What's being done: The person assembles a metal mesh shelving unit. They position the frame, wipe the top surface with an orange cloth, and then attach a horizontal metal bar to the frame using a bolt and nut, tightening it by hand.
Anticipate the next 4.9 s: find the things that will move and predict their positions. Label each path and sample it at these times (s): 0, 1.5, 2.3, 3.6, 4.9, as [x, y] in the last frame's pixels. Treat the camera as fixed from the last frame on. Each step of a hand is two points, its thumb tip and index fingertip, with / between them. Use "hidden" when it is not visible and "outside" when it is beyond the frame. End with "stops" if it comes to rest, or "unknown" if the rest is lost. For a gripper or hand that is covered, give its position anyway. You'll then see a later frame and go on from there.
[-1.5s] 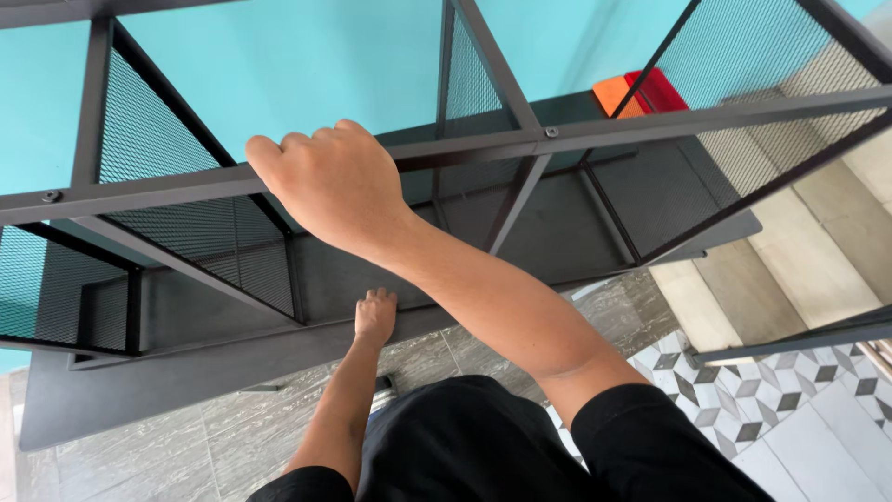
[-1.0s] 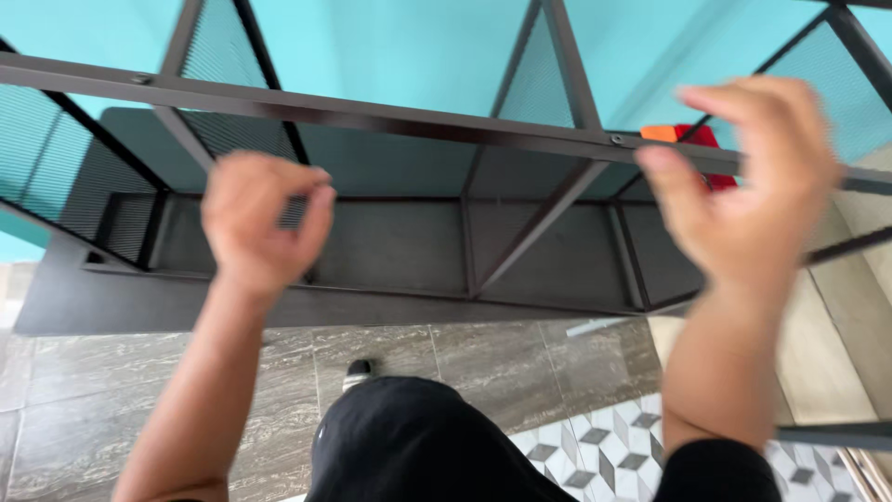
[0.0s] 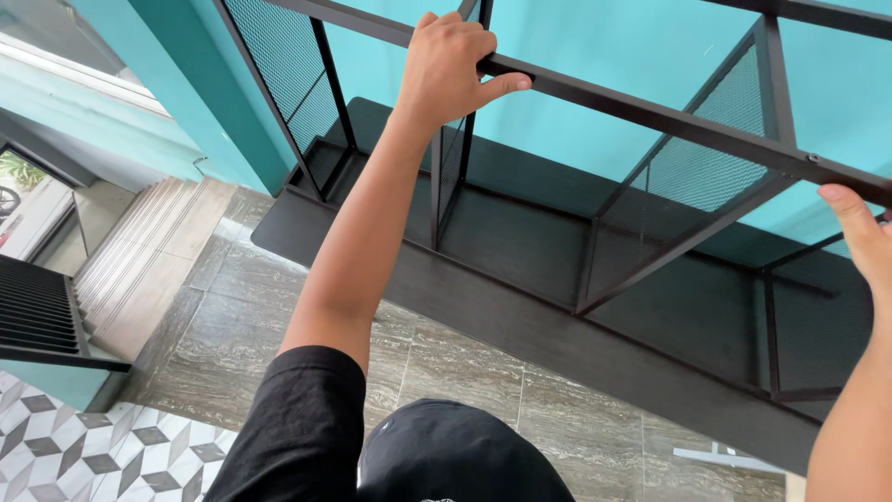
black metal mesh shelving unit: [571, 174] [806, 249] stops
left hand: [530, 91]/[470, 72] [548, 291]/[563, 240] outside [881, 454]/outside [855, 456]/[865, 394]
right hand: [827, 205]/[842, 203] [717, 356]/[785, 334] outside outside outside

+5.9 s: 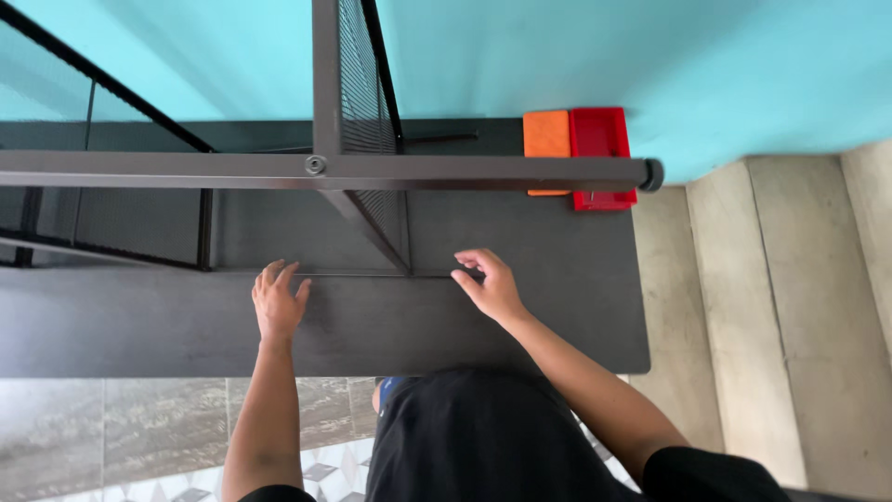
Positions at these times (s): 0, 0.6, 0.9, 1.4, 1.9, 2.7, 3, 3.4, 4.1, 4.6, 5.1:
black metal mesh shelving unit: [209, 174] [210, 149] [193, 176] [237, 164] [236, 136] [302, 198] [307, 194] [312, 172] [400, 189] [401, 209] [343, 200]
black threaded leveling foot: [652, 174] [652, 174] [652, 174] [652, 174] [652, 174] [820, 364] [848, 378] [872, 392] [827, 366] [868, 378] outside
left hand: [307, 282]/[295, 264] [294, 267]/[287, 255] [292, 285]/[285, 275] [293, 295]/[292, 277] [322, 429]/[356, 393] [826, 411]/[698, 379] [840, 415]/[714, 378] [824, 401]/[705, 369] [812, 380]/[714, 357] [884, 407]/[755, 382] outside/[776, 369]
right hand: [454, 272]/[458, 254] [389, 253]/[401, 254] [388, 285]/[399, 272] [390, 320]/[400, 310] [444, 347]/[450, 334] outside/[804, 384] outside/[827, 375] outside [888, 449]/outside outside/[882, 381] outside

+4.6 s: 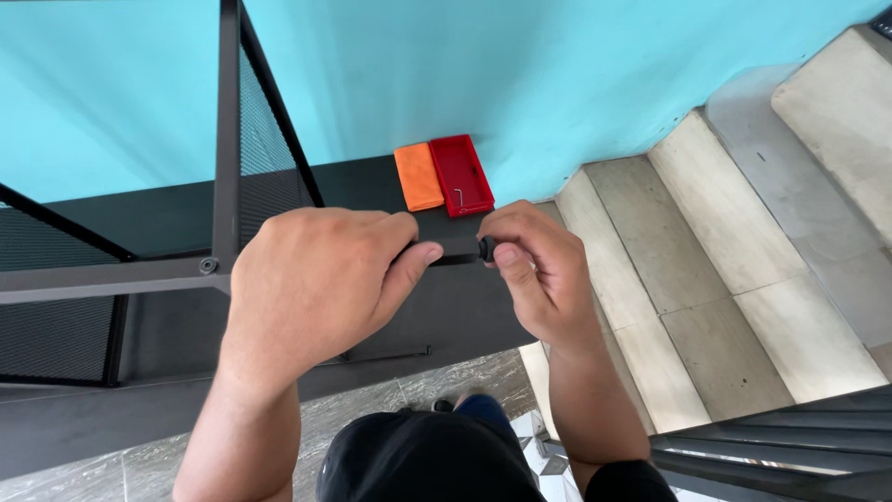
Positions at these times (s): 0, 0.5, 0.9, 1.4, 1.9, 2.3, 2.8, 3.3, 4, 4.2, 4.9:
black metal mesh shelving unit: [139, 237] [84, 242] [96, 239] [109, 231] stops
left hand: [435, 249]/[380, 265] [446, 244]/[392, 253] [449, 246]/[392, 252] [440, 227]/[387, 248] [444, 226]/[388, 251] [446, 228]/[390, 249] [444, 226]/[391, 250] [444, 222]/[391, 248] [445, 229]/[392, 253] [445, 232]/[392, 252] [444, 220]/[391, 248]
right hand: [496, 244]/[483, 246] [493, 255]/[501, 211] [497, 230]/[483, 240] [483, 250]/[493, 213] [498, 233]/[483, 227] [495, 248]/[503, 203] [490, 243]/[499, 224] [499, 236]/[497, 210] [506, 228]/[503, 214] [508, 236]/[508, 223] [509, 247]/[515, 225]

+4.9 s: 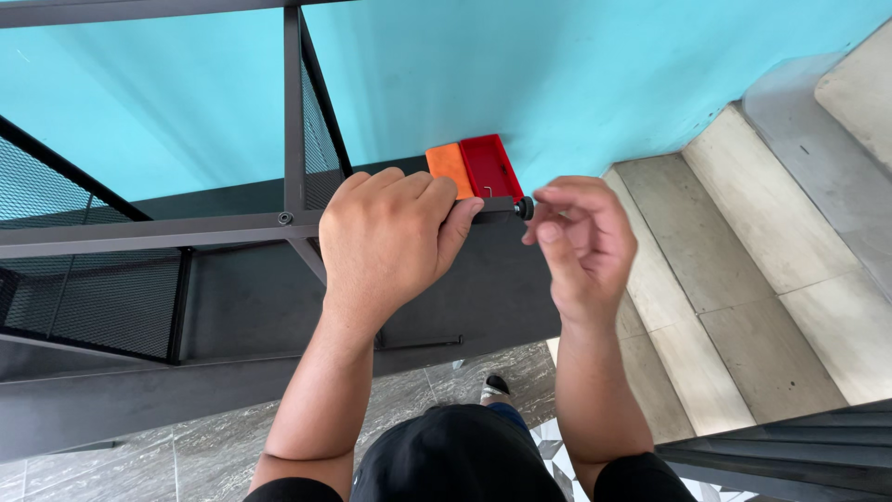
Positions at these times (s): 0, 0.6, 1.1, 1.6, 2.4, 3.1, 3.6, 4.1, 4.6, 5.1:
black metal mesh shelving unit: [174, 216] [178, 219] [180, 225] [156, 227] [167, 234] stops
black threaded leveling foot: [525, 208] [515, 209] [507, 207] [495, 221] [501, 217] [493, 214] [498, 218] stops
left hand: [482, 195]/[431, 223] [474, 201]/[426, 219] [477, 219]/[429, 222] [476, 226]/[433, 230] [473, 228]/[424, 233] [469, 225]/[416, 235] [473, 226]/[417, 233] [470, 227]/[418, 229] [473, 228]/[421, 235] [478, 222]/[422, 232]
right hand: [544, 223]/[550, 201] [539, 219]/[549, 182] [517, 221]/[516, 196] [500, 216]/[493, 204] [512, 214]/[507, 202] [499, 216]/[496, 197] [512, 237]/[518, 195] [496, 232]/[505, 209] [503, 221]/[501, 200] [509, 236]/[522, 190]

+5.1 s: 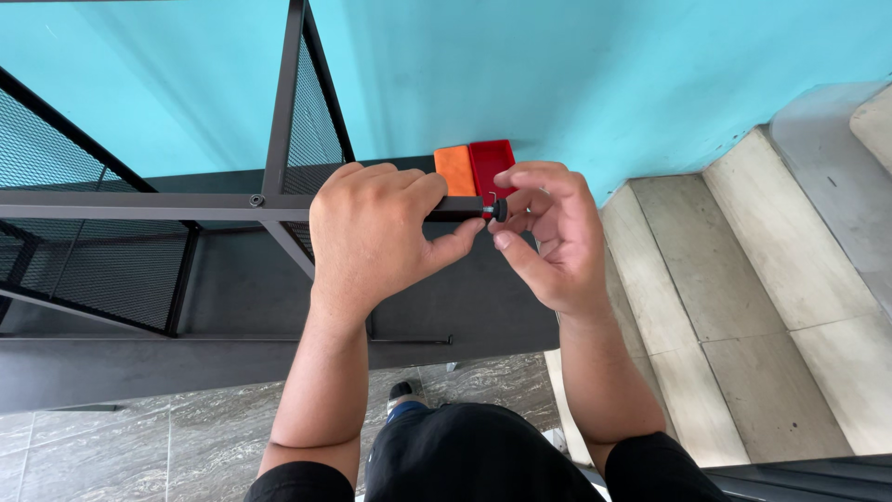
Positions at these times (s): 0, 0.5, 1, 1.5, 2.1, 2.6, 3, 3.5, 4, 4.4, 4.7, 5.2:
right hand: [503, 233]/[520, 188] [494, 225]/[504, 203] [497, 220]/[500, 193] [502, 231]/[516, 182] [502, 222]/[509, 208] [502, 224]/[510, 201] [499, 232]/[518, 191] [502, 225]/[512, 206] [508, 220]/[511, 182] [498, 227]/[509, 208] [503, 233]/[534, 176] [501, 227]/[512, 206]

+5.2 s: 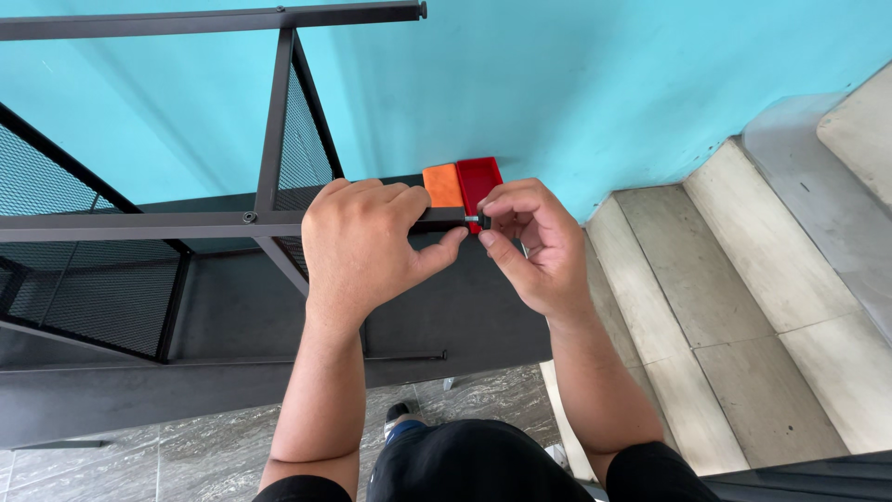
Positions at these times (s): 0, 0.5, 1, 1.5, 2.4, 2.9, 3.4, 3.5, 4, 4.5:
black metal mesh shelving unit: [160, 216] [163, 214] [157, 211] [141, 213] [165, 221] [166, 218] [173, 223] [176, 223] stops
right hand: [485, 235]/[494, 213] [495, 222]/[493, 192] [486, 233]/[497, 216] [496, 226]/[493, 198] [503, 239]/[516, 196] [496, 241]/[507, 228] [511, 235]/[504, 198] [497, 226]/[489, 215] [495, 237]/[501, 223] [500, 236]/[505, 227]

